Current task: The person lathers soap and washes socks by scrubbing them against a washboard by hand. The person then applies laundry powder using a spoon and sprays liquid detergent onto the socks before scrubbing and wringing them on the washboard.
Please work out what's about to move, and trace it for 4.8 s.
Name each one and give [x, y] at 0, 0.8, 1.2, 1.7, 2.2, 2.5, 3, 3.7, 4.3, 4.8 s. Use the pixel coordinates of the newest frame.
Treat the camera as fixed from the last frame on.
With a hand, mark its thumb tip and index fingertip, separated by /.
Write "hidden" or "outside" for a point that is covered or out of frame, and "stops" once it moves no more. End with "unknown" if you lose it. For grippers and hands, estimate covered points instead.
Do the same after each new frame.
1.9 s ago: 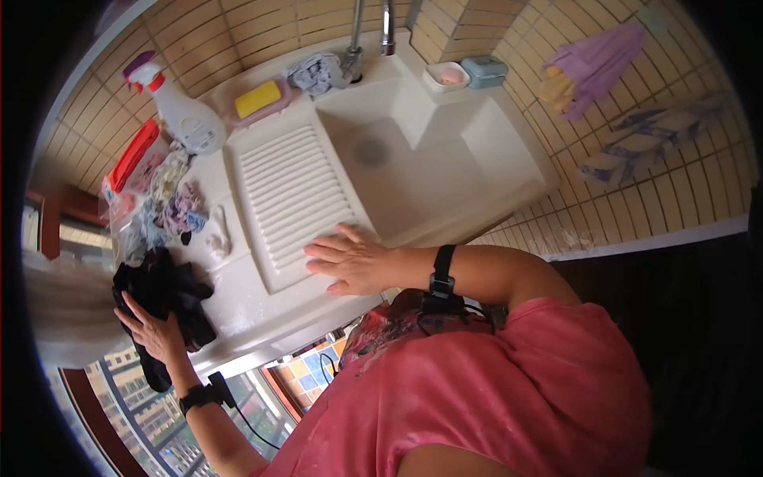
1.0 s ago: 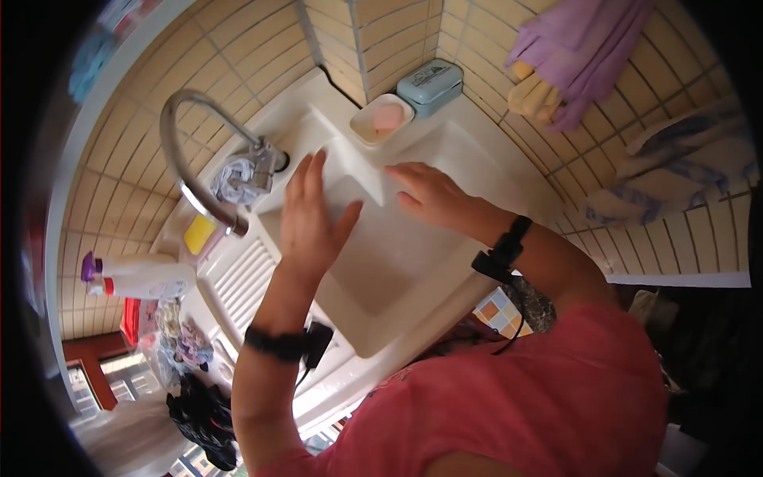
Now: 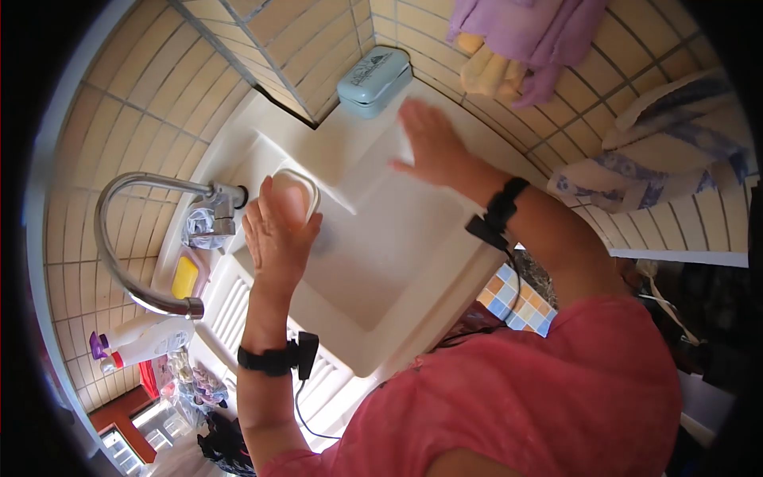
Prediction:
white soap dish with pink soap: [293, 197] [254, 278] [246, 280] [252, 278] [240, 251] [275, 204] [339, 122] [333, 130] [328, 138] [328, 138]
left hand: [313, 221]/[267, 178] [266, 292]/[234, 264] [244, 290]/[258, 262] [231, 293]/[246, 258] [242, 266]/[258, 224] [291, 206]/[258, 191] [354, 142]/[317, 104] [272, 326]/[233, 298] [259, 464]/[243, 448] outside
right hand: [393, 165]/[401, 116] [274, 179]/[266, 134] [264, 214]/[248, 175] [329, 272]/[300, 250] [252, 257]/[243, 212] [372, 296]/[354, 261] [495, 199]/[486, 165] [414, 374]/[390, 367] [317, 443]/[298, 438] [311, 463]/[290, 473]

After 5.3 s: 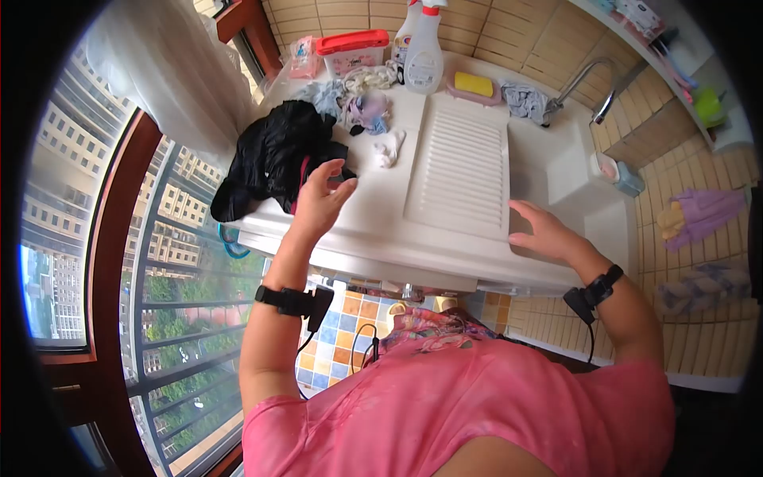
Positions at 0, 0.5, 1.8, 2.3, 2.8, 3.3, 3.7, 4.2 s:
bunch of lilac, white and blue socks: [367, 105] [372, 100] [438, 139] [445, 167] [458, 166] [478, 165] [463, 179] [466, 193]
left hand: [353, 182]/[341, 164] [387, 113]/[363, 97] [448, 121]/[439, 112] [403, 95]/[385, 75] [468, 165]/[470, 142] [487, 164]/[497, 140] [481, 177]/[477, 161] [485, 174]/[484, 158]
right hand: [513, 243]/[512, 204] [558, 239]/[554, 225] [520, 222]/[514, 219] [540, 219]/[541, 224] [516, 140]/[507, 144] [529, 161]/[528, 171] [486, 169]/[488, 164] [485, 169]/[489, 165]

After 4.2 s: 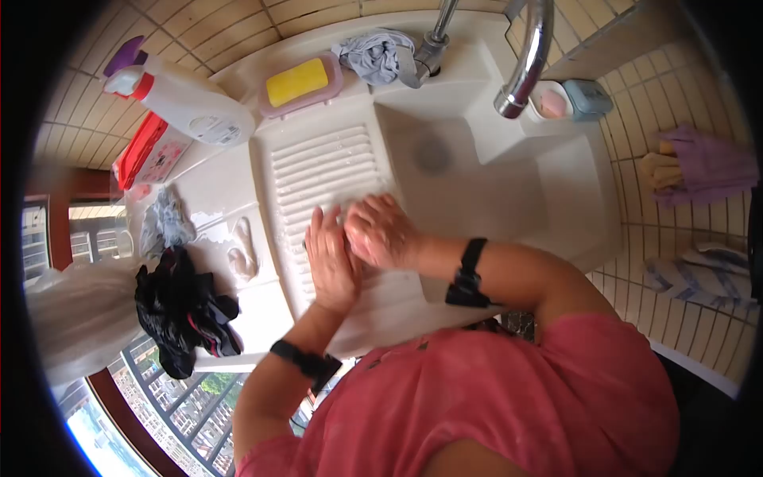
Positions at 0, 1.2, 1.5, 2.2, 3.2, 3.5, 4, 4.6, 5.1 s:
bunch of lilac, white and blue socks: [354, 238] [331, 181] [363, 240] [326, 180] [324, 176] [346, 217] [351, 206] [327, 167] [340, 175]
left hand: [354, 238]/[342, 215] [298, 141]/[284, 134] [346, 223]/[340, 216] [299, 139]/[289, 136] [295, 141]/[284, 139] [329, 202]/[321, 183] [341, 195]/[323, 175] [311, 143]/[302, 131] [304, 136]/[300, 135]
right hand: [350, 233]/[352, 226] [312, 140]/[310, 132] [341, 219]/[346, 214] [319, 142]/[325, 139] [315, 137]/[321, 132] [338, 212]/[337, 205] [337, 197]/[335, 192] [316, 139]/[319, 138] [317, 132]/[320, 132]

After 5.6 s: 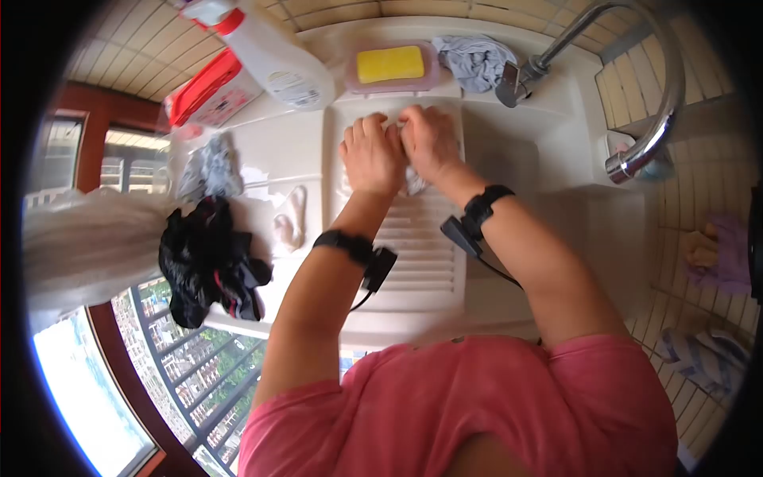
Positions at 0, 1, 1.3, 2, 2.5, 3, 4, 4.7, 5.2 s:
bunch of lilac, white and blue socks: [407, 167] [409, 166] [423, 160] [423, 162] [412, 179] [407, 156] [413, 168] [556, 265] [570, 242]
left hand: [393, 127]/[385, 123] [395, 136]/[387, 125] [398, 138]/[394, 136] [398, 140]/[391, 137] [397, 148]/[390, 140] [397, 129]/[385, 114] [397, 135]/[374, 125] [539, 187]/[576, 211] [555, 183]/[572, 193]
right hand: [404, 127]/[406, 125] [405, 125]/[404, 117] [530, 185]/[524, 193] [516, 175]/[513, 174] [405, 144]/[404, 141] [409, 120]/[412, 112] [413, 130]/[415, 125] [538, 294]/[566, 247] [585, 227]/[584, 220]

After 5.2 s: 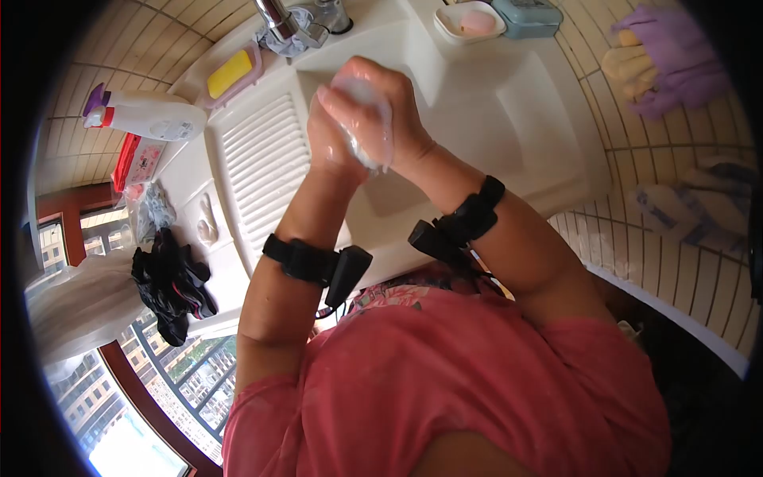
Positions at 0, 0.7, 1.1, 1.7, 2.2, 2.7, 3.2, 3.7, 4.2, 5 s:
bunch of lilac, white and blue socks: [364, 119] [328, 136] [261, 180] [240, 185] [256, 187] [243, 200] [324, 155] [398, 133] [368, 130] [264, 157]
thin pale pinkish-white sock: hidden hidden [262, 208] [274, 220] [272, 235] [190, 223] stops
left hand: [318, 80]/[360, 77] [303, 110]/[312, 108] [228, 209]/[220, 201] [225, 221]/[215, 209] [225, 236]/[206, 223] [198, 236]/[184, 226] [318, 172]/[309, 156] [383, 151]/[365, 141] [359, 102]/[387, 104] [231, 144]/[243, 146]
right hand: [320, 93]/[339, 89] [329, 79]/[327, 84] [267, 157]/[271, 130] [255, 163]/[251, 159] [295, 170]/[292, 150] [256, 185]/[238, 141] [334, 168]/[323, 149] [421, 166]/[398, 143] [368, 131]/[350, 112] [373, 135]/[374, 131]

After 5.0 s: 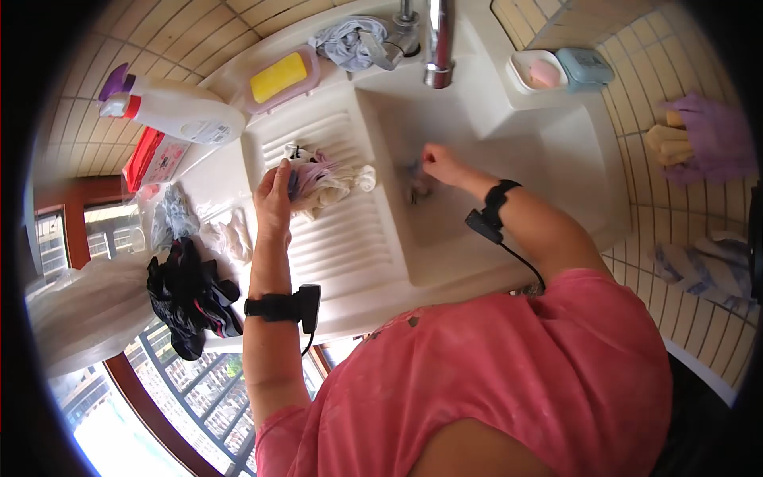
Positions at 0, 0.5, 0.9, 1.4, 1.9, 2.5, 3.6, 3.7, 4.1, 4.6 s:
bunch of lilac, white and blue socks: [320, 180] [319, 180] [307, 178] [302, 170] [308, 169] [318, 208] [317, 193] [309, 176] [319, 185] [430, 159]
left hand: [283, 162]/[293, 164] [276, 175]/[287, 169] [277, 159]/[277, 154] [281, 145]/[273, 140] [279, 150]/[271, 146] [309, 191]/[305, 182] [309, 183]/[300, 168] [288, 150]/[278, 140] [304, 194]/[304, 181] [399, 142]/[431, 147]
right hand: [422, 165]/[422, 161] [413, 185]/[410, 179] [297, 165]/[300, 154] [288, 137]/[291, 132] [298, 137]/[297, 129] [314, 194]/[305, 185] [312, 182]/[308, 176] [294, 142]/[291, 140] [310, 186]/[311, 158] [417, 159]/[428, 143]

